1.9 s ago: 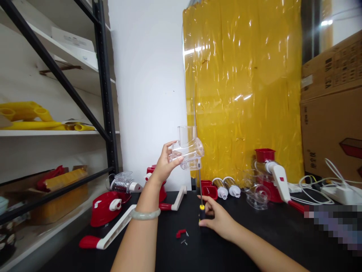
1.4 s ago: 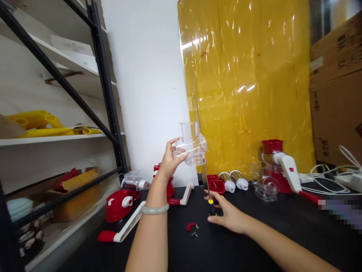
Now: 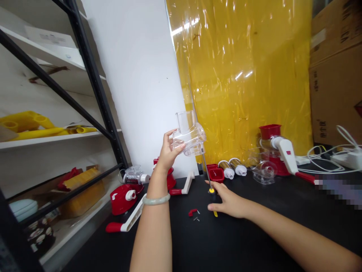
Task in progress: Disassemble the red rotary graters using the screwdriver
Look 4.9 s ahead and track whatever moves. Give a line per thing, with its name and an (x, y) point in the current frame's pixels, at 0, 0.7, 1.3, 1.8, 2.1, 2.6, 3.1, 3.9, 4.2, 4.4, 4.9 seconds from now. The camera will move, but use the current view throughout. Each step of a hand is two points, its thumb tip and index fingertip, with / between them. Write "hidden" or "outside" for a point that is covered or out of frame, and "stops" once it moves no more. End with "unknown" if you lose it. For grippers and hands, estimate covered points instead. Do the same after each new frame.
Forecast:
clear plastic grater housing: (189, 135) (190, 136) (190, 136) (190, 137) (190, 136) (189, 136) (189, 137) (179, 130) (184, 133) (186, 132) (190, 132)
left hand: (185, 146)/(176, 131) (185, 146)/(176, 131) (185, 146)/(177, 132) (185, 146)/(176, 133) (186, 146)/(176, 133) (184, 146)/(176, 133) (185, 146)/(176, 133) (177, 140)/(166, 132) (182, 140)/(171, 134) (183, 139)/(174, 133) (186, 140)/(176, 133)
right hand: (208, 209)/(205, 182) (208, 213)/(205, 182) (211, 211)/(202, 183) (209, 211)/(205, 182) (210, 210)/(205, 181) (208, 209)/(206, 180) (210, 207)/(205, 180) (208, 205)/(208, 200) stops

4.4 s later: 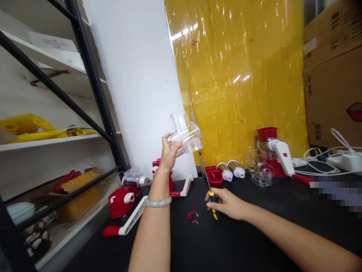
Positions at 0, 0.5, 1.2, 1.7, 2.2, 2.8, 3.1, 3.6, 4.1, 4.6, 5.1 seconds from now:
left hand: (182, 141)/(173, 135) (185, 143)/(176, 136) (185, 146)/(176, 138) (184, 149)/(175, 138) stops
right hand: (206, 207)/(207, 202) (207, 206)/(209, 202) (207, 205)/(209, 203) (209, 206)/(207, 199) (209, 204)/(207, 196) (210, 208)/(205, 186) (210, 209)/(204, 185) (210, 211)/(205, 184) (210, 214)/(201, 188) (212, 219)/(203, 189) (212, 218)/(201, 188)

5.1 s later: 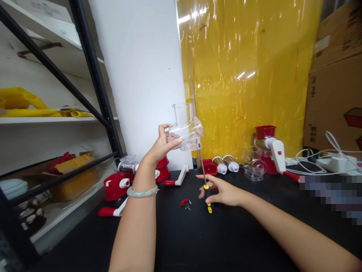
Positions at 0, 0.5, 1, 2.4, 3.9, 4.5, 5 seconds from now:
clear plastic grater housing: (186, 128) (186, 128) (186, 129) (176, 148) (176, 157) (180, 160) (181, 160)
black and yellow screwdriver: (205, 181) (206, 182) (205, 182) (217, 179) (221, 203) stops
left hand: (182, 141)/(171, 128) (183, 141)/(172, 128) (183, 141)/(172, 128) (163, 148)/(176, 150) (173, 164)/(167, 161) (177, 166)/(169, 163) (183, 169)/(172, 164)
right hand: (204, 205)/(195, 178) (207, 209)/(198, 179) (210, 215)/(196, 182) (225, 186)/(222, 187) unknown

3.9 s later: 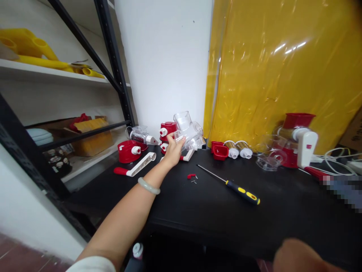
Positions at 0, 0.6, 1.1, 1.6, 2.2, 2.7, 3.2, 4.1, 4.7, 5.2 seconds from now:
clear plastic grater housing: (188, 132) (191, 136) (193, 135) (184, 139) (176, 139) (179, 142) (179, 141) (175, 140) stops
black and yellow screwdriver: (227, 183) (227, 183) (227, 183) (228, 168) (230, 158) (230, 159) (229, 160) (226, 157) (227, 156) (227, 153)
left hand: (184, 138)/(177, 135) (188, 141)/(179, 137) (194, 145)/(182, 139) (176, 140)/(184, 140) (176, 143)/(179, 139) (178, 146)/(180, 141) (182, 148)/(181, 140) (177, 146)/(177, 138) stops

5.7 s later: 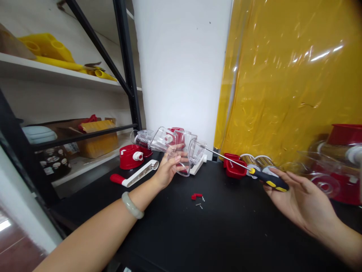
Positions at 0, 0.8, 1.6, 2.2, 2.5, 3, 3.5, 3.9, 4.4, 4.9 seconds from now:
right hand: (282, 172)/(274, 168) (260, 176)/(258, 181) (275, 179)/(276, 163) (269, 176)/(271, 163) (266, 177)/(262, 168) (276, 174)/(274, 164) (262, 175)/(257, 182) (270, 172)/(266, 163) (277, 175)/(275, 164) (282, 174)/(276, 165)

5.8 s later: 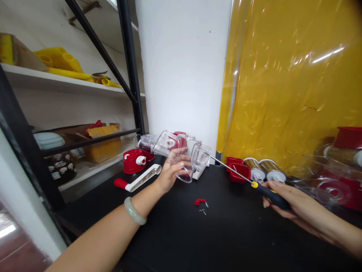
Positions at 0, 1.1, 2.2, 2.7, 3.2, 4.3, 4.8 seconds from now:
clear plastic grater housing: (182, 154) (188, 155) (189, 155) (181, 151) (194, 156) (198, 160) (200, 158)
black and yellow screwdriver: (251, 181) (248, 192) (250, 193) (253, 193) (257, 205) (248, 216) (248, 216)
left hand: (182, 164)/(184, 150) (189, 169)/(188, 153) (189, 171)/(189, 152) (179, 158)/(184, 150) (193, 166)/(190, 154) (192, 159)/(199, 165) (202, 172)/(196, 157)
right hand: (266, 183)/(258, 188) (263, 219)/(256, 210) (260, 202)/(250, 202) (258, 204)/(260, 205) (275, 210)/(268, 210) (254, 203)/(243, 185) (229, 157)/(211, 158)

